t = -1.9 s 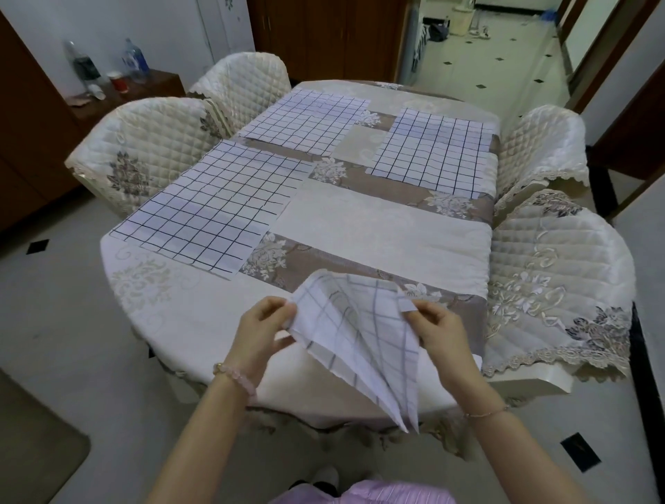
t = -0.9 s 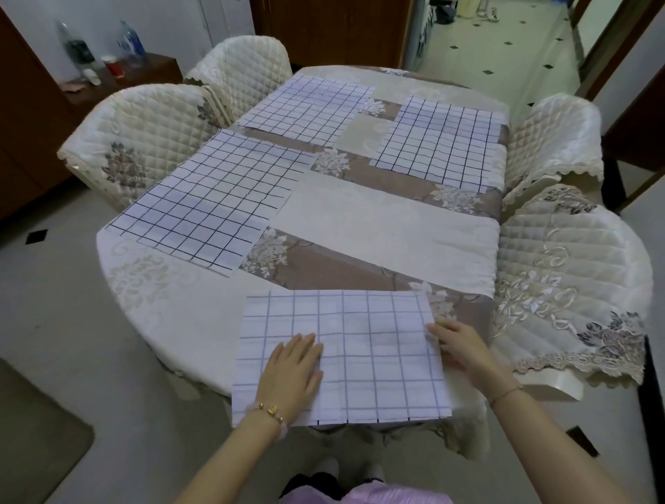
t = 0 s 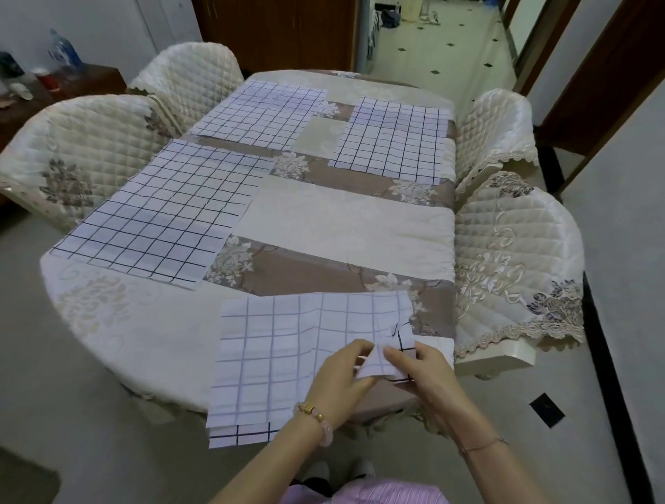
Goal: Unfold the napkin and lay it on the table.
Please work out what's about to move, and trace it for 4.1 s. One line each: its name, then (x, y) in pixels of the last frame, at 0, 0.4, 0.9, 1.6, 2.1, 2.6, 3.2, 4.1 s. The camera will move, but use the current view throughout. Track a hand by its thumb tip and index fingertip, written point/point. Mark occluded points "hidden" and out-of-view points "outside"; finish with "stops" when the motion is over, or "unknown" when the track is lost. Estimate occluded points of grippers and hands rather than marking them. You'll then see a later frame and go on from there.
white grid-patterned napkin: (306, 358) (333, 335) (323, 325) (303, 349) (302, 363) (348, 307) (498, 309) (461, 255)
left hand: (382, 367)/(383, 352) (312, 296)/(318, 304) (206, 250)/(195, 270) (187, 293)/(187, 306) (198, 341)/(207, 346) (224, 238)/(224, 244) (367, 251)/(370, 257) (322, 276)/(336, 270)
right hand: (384, 350)/(378, 349) (411, 319)/(405, 322) (457, 269)/(445, 267) (419, 294)/(409, 304) (413, 336)/(410, 333) (524, 253)/(519, 270) (649, 235)/(638, 232) (494, 141)/(488, 145)

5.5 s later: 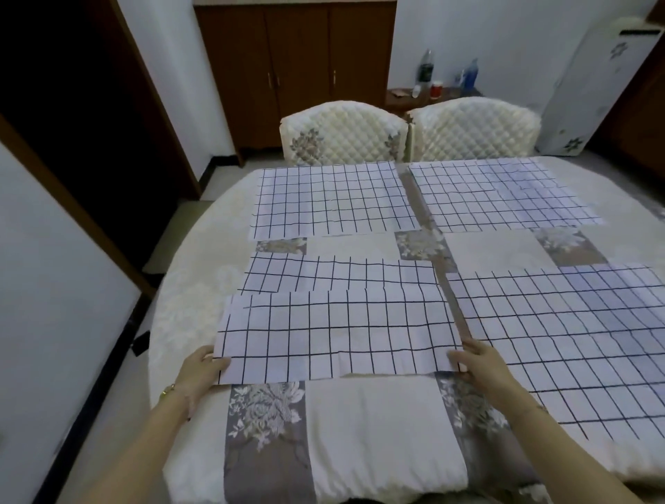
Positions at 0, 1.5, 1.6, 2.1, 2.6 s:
white grid-patterned napkin: (338, 320) (337, 358) stops
left hand: (229, 362)/(228, 355) (307, 406)/(300, 392) (307, 405)/(301, 391) (307, 374)/(305, 375) (276, 367)/(274, 334)
right hand: (447, 356)/(452, 346) (391, 372)/(389, 348) (389, 361)/(387, 336) (392, 382)/(393, 352) (394, 384)/(394, 353)

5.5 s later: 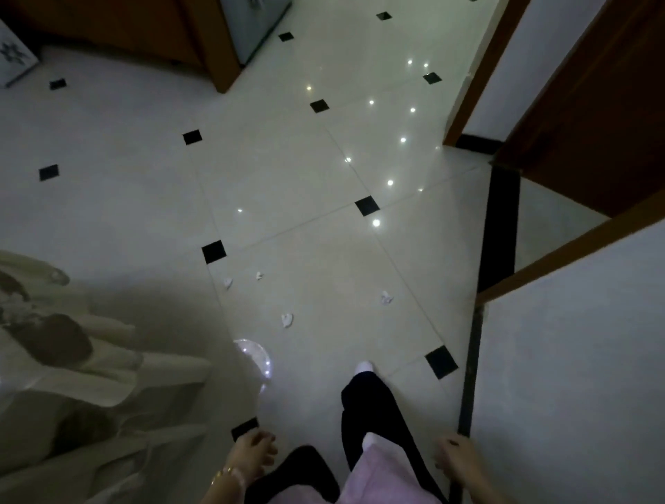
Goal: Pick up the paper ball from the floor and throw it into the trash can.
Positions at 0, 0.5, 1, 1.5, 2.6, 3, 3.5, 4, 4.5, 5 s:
crumpled white paper ball: (287, 320) (287, 320) (289, 318) (295, 318) (273, 266) (207, 324) (238, 476) outside outside outside
crumpled white paper ball: (386, 298) (386, 298) (386, 296) (373, 300) (393, 261) (346, 268) (270, 295) (314, 394) outside outside
left hand: (267, 446)/(272, 451) (294, 346)/(299, 343) (294, 327)/(286, 315) (295, 322)/(293, 327) (280, 271)/(280, 277) (220, 334)/(221, 342) (241, 460)/(242, 456) outside outside outside
right hand: (436, 448)/(431, 457) (392, 299)/(385, 298) (384, 305)/(386, 293) (371, 301)/(374, 304) (389, 259)/(389, 264) (342, 268)/(347, 274) (261, 299)/(281, 287) (315, 401)/(323, 384) outside outside

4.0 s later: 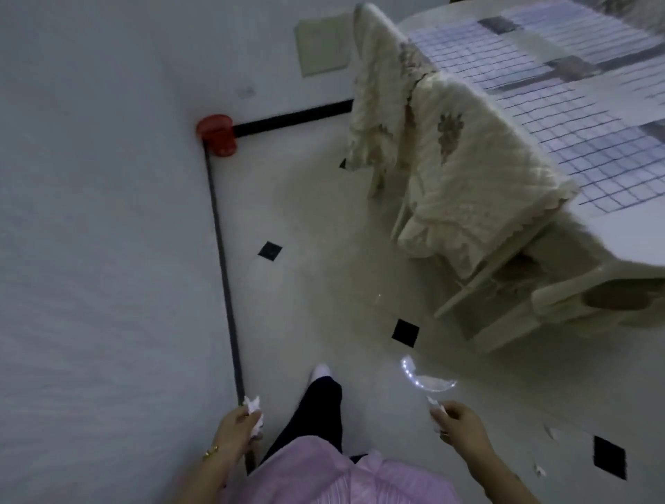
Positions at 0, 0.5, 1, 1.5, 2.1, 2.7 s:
crumpled white paper ball: (253, 413) (243, 341) (239, 224) (214, 195) (204, 86) (189, 96)
crumpled white paper ball: (435, 409) (371, 304) (339, 209) (288, 116) (281, 89) (220, 47)
left hand: (259, 415)/(263, 421) (246, 344)/(250, 348) (241, 228)/(244, 229) (219, 192)/(220, 203) (205, 84)/(208, 91) (192, 91)/(193, 102)
right hand: (429, 405)/(436, 423) (371, 310)/(374, 320) (337, 211)/(345, 213) (285, 117)/(292, 120) (281, 92)/(283, 96) (218, 49)/(219, 51)

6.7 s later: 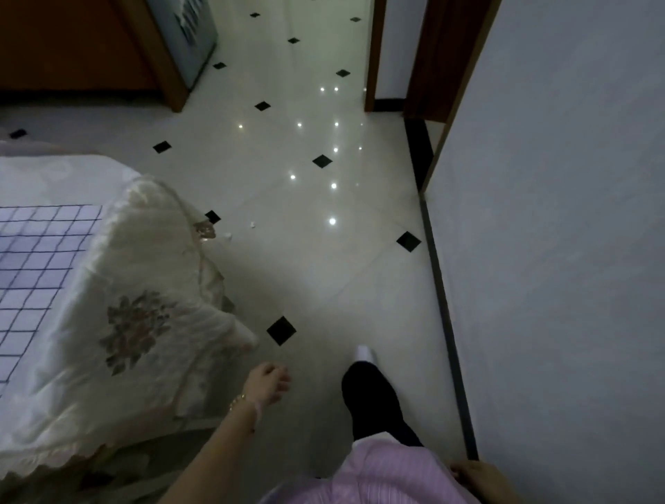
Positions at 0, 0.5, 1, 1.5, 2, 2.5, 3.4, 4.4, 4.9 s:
crumpled white paper ball: (229, 236) (229, 236) (229, 236) (229, 236) (229, 236) (229, 236) (217, 194) (265, 139) (364, 157)
crumpled white paper ball: (253, 224) (253, 224) (253, 224) (253, 224) (253, 224) (253, 224) (237, 155) (242, 98) (275, 153)

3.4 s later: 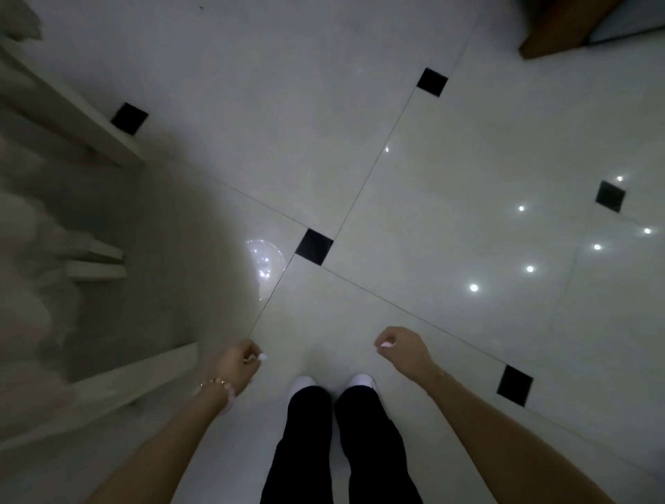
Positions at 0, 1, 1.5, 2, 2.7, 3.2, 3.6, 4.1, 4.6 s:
crumpled white paper ball: (258, 357) outside outside outside outside hidden hidden hidden hidden
crumpled white paper ball: (387, 344) outside outside outside hidden hidden hidden hidden hidden
left hand: (263, 358)/(261, 361) outside outside outside outside unknown
right hand: (379, 351)/(377, 350) outside outside outside unknown

